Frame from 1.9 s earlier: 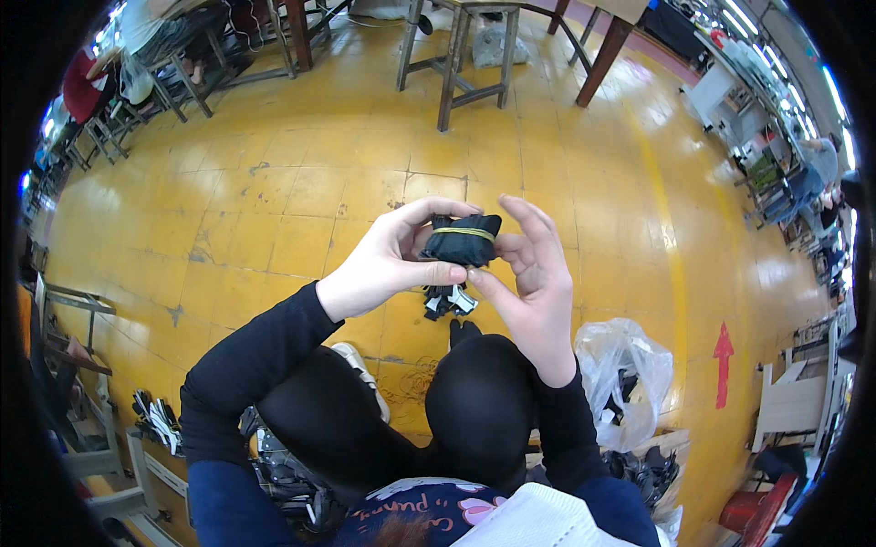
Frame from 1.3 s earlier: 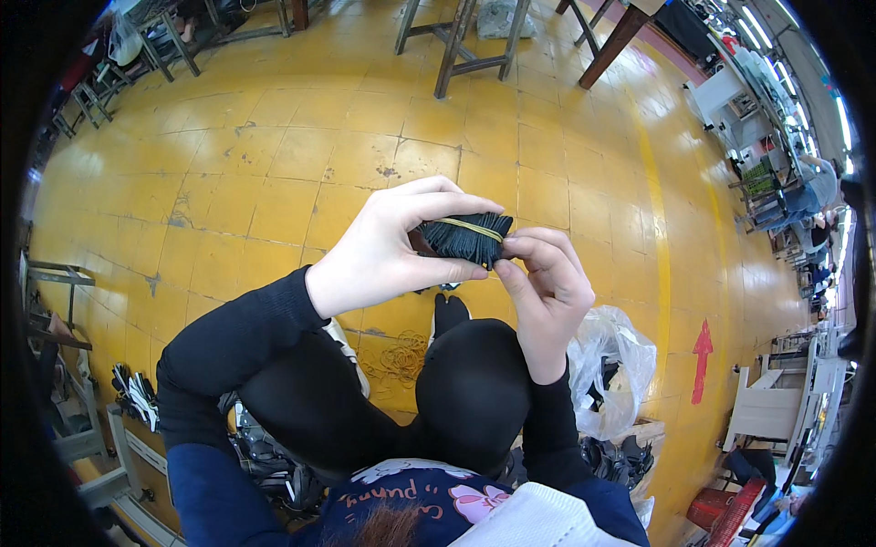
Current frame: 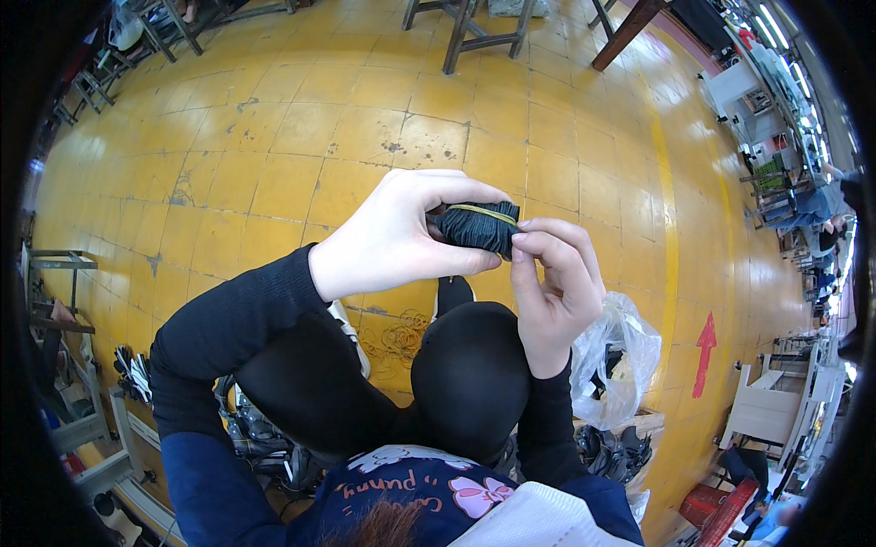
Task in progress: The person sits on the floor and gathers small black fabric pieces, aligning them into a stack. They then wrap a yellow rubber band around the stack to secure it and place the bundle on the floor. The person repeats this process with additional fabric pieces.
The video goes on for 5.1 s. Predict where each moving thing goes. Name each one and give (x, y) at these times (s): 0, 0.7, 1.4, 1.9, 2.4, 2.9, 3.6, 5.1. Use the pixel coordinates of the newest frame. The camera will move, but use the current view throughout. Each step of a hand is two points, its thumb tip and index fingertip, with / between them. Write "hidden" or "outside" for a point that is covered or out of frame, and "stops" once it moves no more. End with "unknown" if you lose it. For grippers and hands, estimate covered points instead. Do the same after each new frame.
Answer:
thick stack of black fabric pieces: (478, 228) (481, 226) (489, 228) (488, 233) (488, 236) (493, 237) (499, 252) (504, 240)
yellow rubber band: (483, 211) (485, 213) (491, 215) (491, 218) (489, 222) (494, 225) (500, 241) (501, 228)
left hand: (486, 262)/(499, 207) (490, 262)/(507, 199) (491, 256)/(506, 202) (479, 256)/(507, 205) (474, 260)/(507, 212) (476, 265)/(514, 207) (479, 280)/(523, 218) (480, 267)/(515, 203)
right hand: (509, 249)/(520, 235) (502, 251)/(519, 238) (511, 249)/(526, 235) (510, 253)/(515, 236) (500, 257)/(515, 242) (500, 257)/(519, 244) (498, 271)/(526, 261) (502, 260)/(531, 245)

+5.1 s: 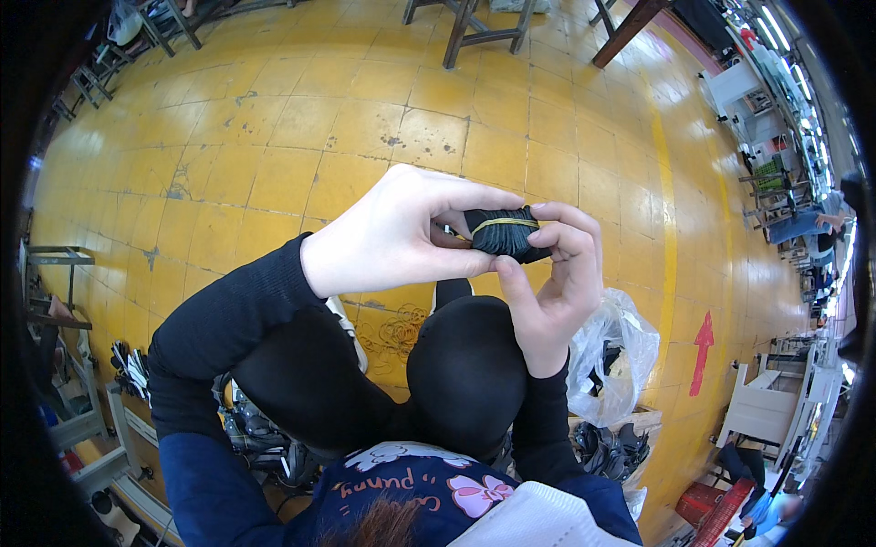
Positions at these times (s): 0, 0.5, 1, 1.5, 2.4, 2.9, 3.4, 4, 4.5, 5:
thick stack of black fabric pieces: (506, 234) (507, 236) (511, 241) (509, 249) (512, 244) (511, 249) (512, 248) (482, 207) (406, 204) (349, 168)
yellow rubber band: (504, 222) (504, 227) (508, 232) (505, 240) (512, 234) (512, 240) (514, 242) (450, 213) (412, 198) (346, 162)
left hand: (482, 262)/(518, 197) (480, 262)/(523, 202) (474, 265)/(524, 212) (482, 272)/(525, 222) (486, 278)/(533, 214) (487, 280)/(531, 220) (484, 280)/(527, 221) (459, 211)/(473, 189) (408, 177)/(425, 201) (354, 135)/(381, 134)
right hand: (504, 254)/(534, 240) (508, 256)/(536, 245) (508, 254)/(528, 247) (504, 265)/(515, 251) (503, 267)/(507, 252) (496, 272)/(514, 261) (496, 268)/(514, 258) (493, 234)/(494, 215) (513, 268)/(532, 246) (563, 376)/(566, 383)

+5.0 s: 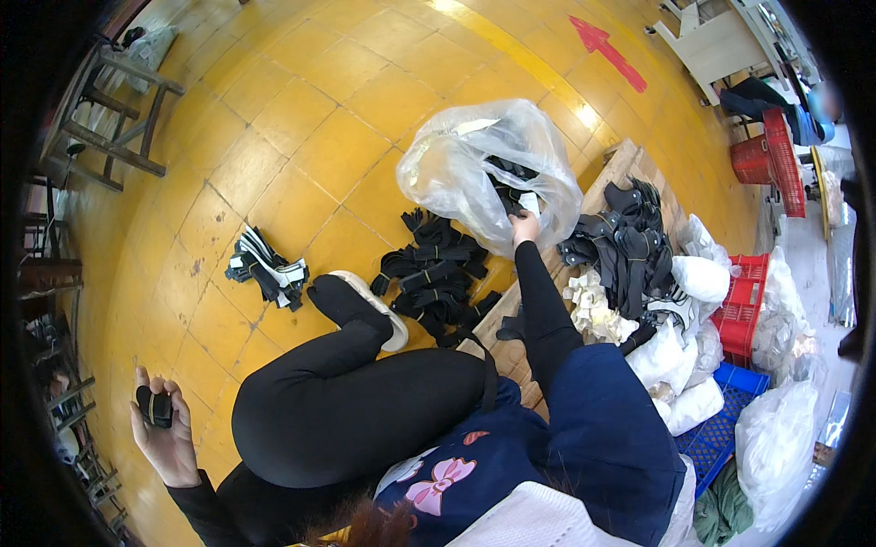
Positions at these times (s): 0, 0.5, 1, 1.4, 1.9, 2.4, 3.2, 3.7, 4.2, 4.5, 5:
thick stack of black fabric pieces: (155, 406) (158, 408) (160, 406) (161, 411) (196, 375) (184, 373) (163, 377) (164, 373) (179, 372) (198, 387) (173, 374)
small bunch of black fabric pieces: hidden hidden (506, 201) (510, 207) (387, 198) (177, 322) (166, 339) (159, 332) (176, 341) (188, 357) (157, 328)
yellow rubber band: (151, 408) (154, 410) (157, 406) (159, 411) (207, 383) (192, 379) hidden hidden hidden (200, 389) (179, 379)
left hand: (133, 401)/(140, 365) (135, 401)/(142, 372) (138, 399)/(145, 371) (136, 400)/(144, 379) (198, 357)/(205, 334) (172, 352)/(183, 333) (163, 363)/(157, 339) (151, 359)/(146, 326) (164, 358)/(171, 330) (174, 364)/(188, 342) (153, 356)/(158, 331)
right hand: (509, 212)/(520, 212) (506, 210)/(513, 210) (496, 203)/(502, 200) (506, 205)/(506, 205) (396, 203)/(388, 194) (185, 314)/(175, 303) (178, 334)/(162, 312) (175, 328)/(165, 309) (183, 329)/(171, 324) (190, 344)/(176, 347) (161, 324)/(155, 306)

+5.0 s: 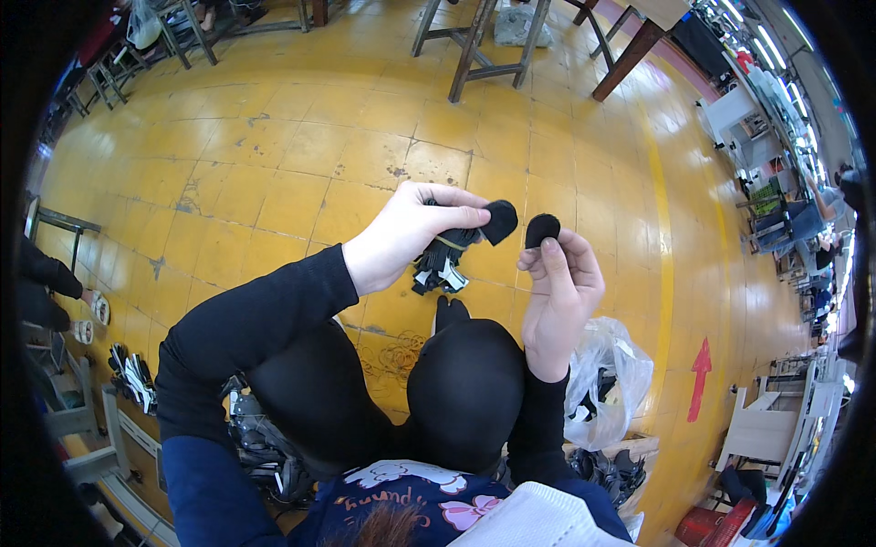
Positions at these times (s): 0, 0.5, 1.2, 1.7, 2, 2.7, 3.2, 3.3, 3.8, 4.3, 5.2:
thick stack of black fabric pieces: (452, 235) (468, 234) (475, 233) (476, 248) (465, 228) (515, 246) (520, 228) (511, 225) (489, 233) (485, 247) (482, 264)
small bunch of black fabric pieces: (523, 226) (518, 212) (522, 218) (524, 236) (529, 357) (520, 288) (539, 267) (538, 269) (509, 280) (493, 279) hidden
yellow rubber band: (449, 243) (469, 241) (470, 249) (472, 261) (463, 220) (500, 253) (506, 229) (498, 220) (501, 233) (475, 263) (482, 290)
left hand: (483, 216)/(491, 213) (500, 211)/(506, 207) (503, 222)/(508, 217) (505, 232)/(511, 224) (458, 196)/(485, 192) (506, 273)/(521, 226) (508, 250)/(515, 216) (503, 229)/(514, 209) (491, 213)/(523, 229) (483, 296)/(518, 248) (474, 296)/(488, 258)
right hand: (548, 241)/(552, 228) (525, 229)/(527, 232) (518, 237)/(525, 235) (525, 246)/(528, 224) (535, 359)/(530, 341) (524, 303)/(530, 275) (539, 276)/(559, 253) (542, 279)/(558, 256) (513, 294)/(525, 283) (505, 298)/(519, 281) (501, 316)/(510, 306)

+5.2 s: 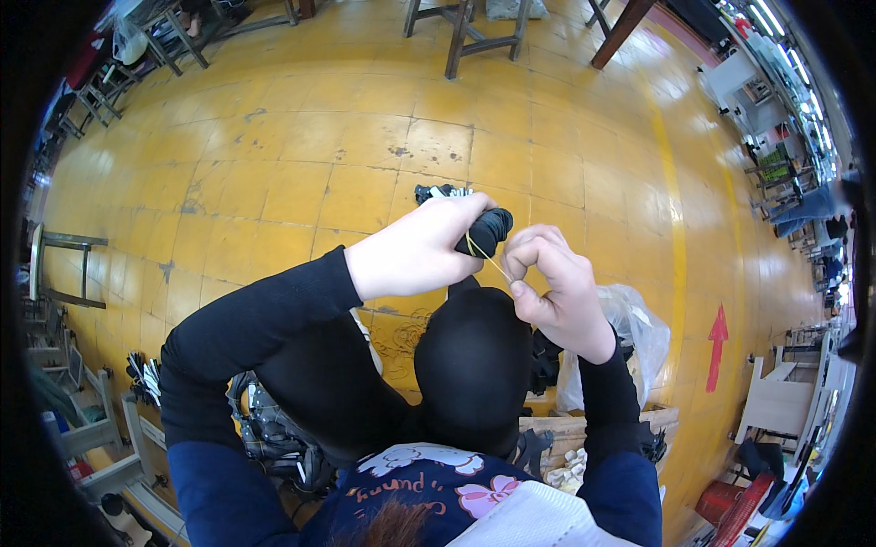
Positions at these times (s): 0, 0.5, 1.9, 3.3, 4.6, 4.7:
thick stack of black fabric pieces: (486, 231) (481, 229) (480, 225) (455, 183) (471, 214) (470, 202)
yellow rubber band: (487, 257) (485, 221) (502, 219) (586, 215) (591, 242) (590, 236)
left hand: (480, 264)/(492, 224) (468, 258)/(483, 224) (465, 265)/(493, 236) (470, 217)/(494, 200) (484, 245)/(504, 215) (483, 239)/(503, 210)
right hand: (508, 282)/(516, 271) (525, 236)/(531, 233) (585, 153)/(557, 90) (523, 214)/(527, 197) (513, 230)/(528, 193) (511, 226)/(527, 189)

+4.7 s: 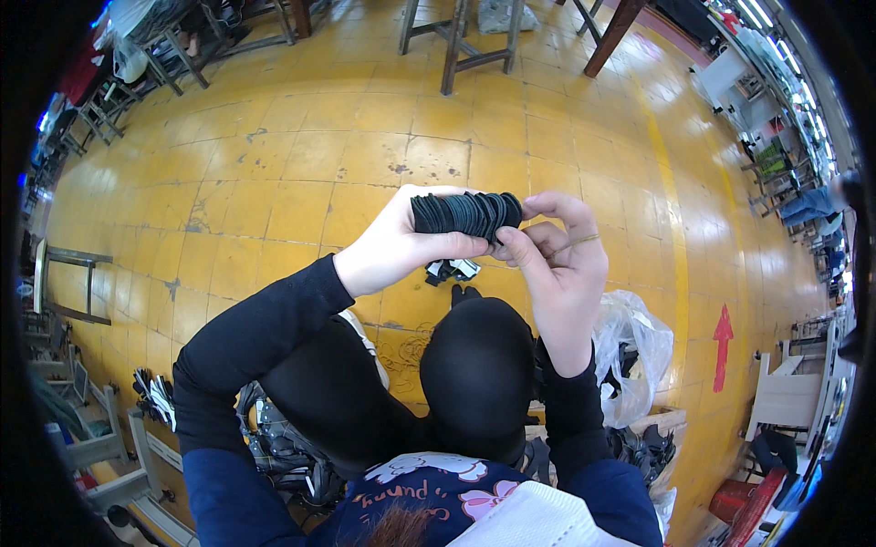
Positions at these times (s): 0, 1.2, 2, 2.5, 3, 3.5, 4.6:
thick stack of black fabric pieces: (465, 215) (459, 215) (459, 212) (454, 213) (449, 188) (455, 183) (463, 186)
yellow rubber band: (582, 241) (569, 213) (561, 207) (556, 211) (573, 214) (566, 207) (568, 218)
left hand: (479, 249)/(497, 221) (459, 243)/(486, 220) (465, 234)/(488, 214) (470, 245)/(488, 201) (461, 209)/(481, 183) (462, 192)/(483, 187) (471, 196)/(489, 180)
right hand: (505, 235)/(519, 199) (508, 221)/(508, 209) (500, 221)/(503, 204) (491, 229)/(499, 204) (497, 219)/(507, 202) (508, 208)/(515, 194) (514, 208)/(529, 192)

